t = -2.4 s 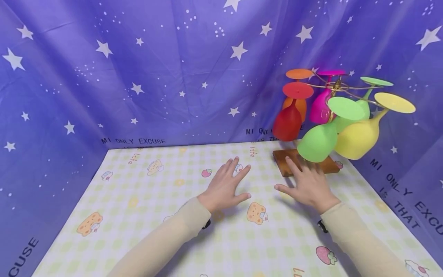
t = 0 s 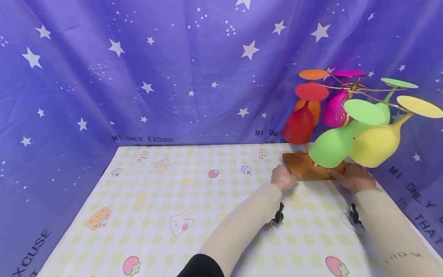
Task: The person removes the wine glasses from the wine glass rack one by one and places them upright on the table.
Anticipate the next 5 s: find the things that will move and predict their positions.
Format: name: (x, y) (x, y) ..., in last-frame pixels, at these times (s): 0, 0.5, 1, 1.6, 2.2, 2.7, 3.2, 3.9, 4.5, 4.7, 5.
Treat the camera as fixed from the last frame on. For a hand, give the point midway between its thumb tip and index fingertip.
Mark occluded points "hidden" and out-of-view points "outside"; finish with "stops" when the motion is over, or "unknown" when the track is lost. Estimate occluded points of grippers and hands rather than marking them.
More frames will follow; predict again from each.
gold wine glass rack with wooden base: (337, 134) (338, 135) (338, 135) (335, 136) (330, 136) (322, 136) (316, 137) (309, 138) (300, 138) (297, 138) (292, 138)
yellow plastic wine glass: (382, 141) (382, 140) (382, 140) (379, 142) (372, 144) (364, 146) (355, 147) (346, 148) (335, 148) (331, 148) (325, 148)
green plastic wine glass: (379, 116) (379, 115) (380, 115) (378, 116) (370, 119) (364, 120) (357, 122) (347, 123) (337, 123) (333, 123) (326, 124)
right hand: (341, 174) (342, 172) (343, 173) (340, 171) (336, 173) (333, 162) (327, 163) (320, 165) (312, 167) (310, 169) (306, 169)

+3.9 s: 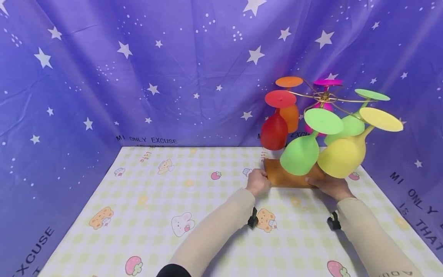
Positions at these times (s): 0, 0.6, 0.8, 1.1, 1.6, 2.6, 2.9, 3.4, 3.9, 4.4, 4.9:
gold wine glass rack with wooden base: (311, 142) (303, 142) (300, 142) (294, 141) (288, 142) (272, 142) (268, 142) (261, 143) (262, 142) (251, 143) (244, 143)
yellow plastic wine glass: (348, 152) (337, 152) (334, 153) (328, 153) (320, 152) (303, 153) (297, 154) (289, 155) (290, 154) (278, 155) (269, 155)
green plastic wine glass: (350, 128) (339, 128) (336, 128) (328, 128) (320, 128) (304, 130) (299, 131) (292, 132) (292, 132) (284, 135) (280, 137)
left hand: (274, 183) (266, 185) (264, 184) (260, 183) (254, 183) (243, 184) (239, 184) (234, 185) (233, 185) (224, 185) (219, 185)
right hand: (322, 169) (314, 171) (312, 172) (309, 172) (302, 173) (290, 174) (286, 174) (282, 175) (281, 174) (273, 178) (267, 180)

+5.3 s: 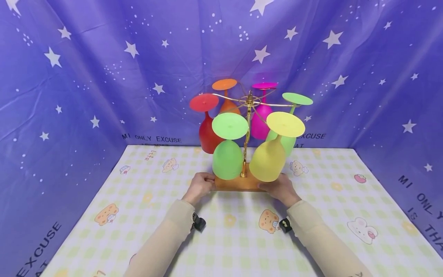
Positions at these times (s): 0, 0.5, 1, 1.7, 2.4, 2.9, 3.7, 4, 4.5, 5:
yellow plastic wine glass: (271, 155) (270, 156) (270, 156) (270, 156) (270, 155) (272, 161) (272, 156) (276, 152) (284, 157) (290, 173)
right hand: (269, 180) (269, 181) (287, 171) (312, 131) (297, 135) (292, 129) (286, 113) (293, 112) (316, 115) (328, 138)

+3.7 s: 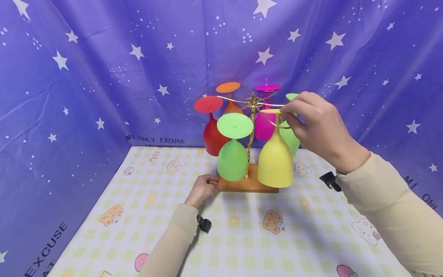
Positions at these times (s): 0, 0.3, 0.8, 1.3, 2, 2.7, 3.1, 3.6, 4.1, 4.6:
yellow plastic wine glass: (276, 157) (279, 152) (287, 157) (294, 174) (269, 195) (254, 195) (245, 195) (236, 194) (215, 190) (194, 177)
left hand: (224, 186) (224, 186) (224, 186) (224, 185) (235, 197) (245, 207) (238, 201) (228, 199) (206, 195) (186, 183)
right hand: (290, 114) (297, 112) (320, 116) (332, 138) (307, 170) (296, 174) (288, 181) (282, 185) (285, 177) (284, 176)

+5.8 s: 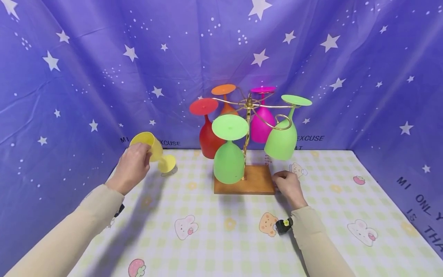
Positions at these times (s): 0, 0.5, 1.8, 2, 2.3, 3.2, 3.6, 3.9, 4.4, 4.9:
yellow plastic wine glass: (152, 150) (142, 146) (135, 146) stops
left hand: (153, 154) (147, 147) (138, 145) (138, 144) (139, 144) (166, 145) (182, 156) (192, 164) (206, 173) (218, 179)

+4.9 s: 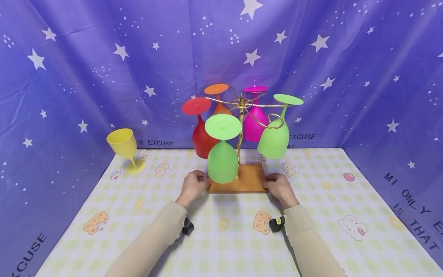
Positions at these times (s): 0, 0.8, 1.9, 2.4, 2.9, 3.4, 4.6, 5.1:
right hand: (271, 183) (271, 183) (271, 180) (298, 159) (322, 127) (322, 108) (306, 103) (304, 100)

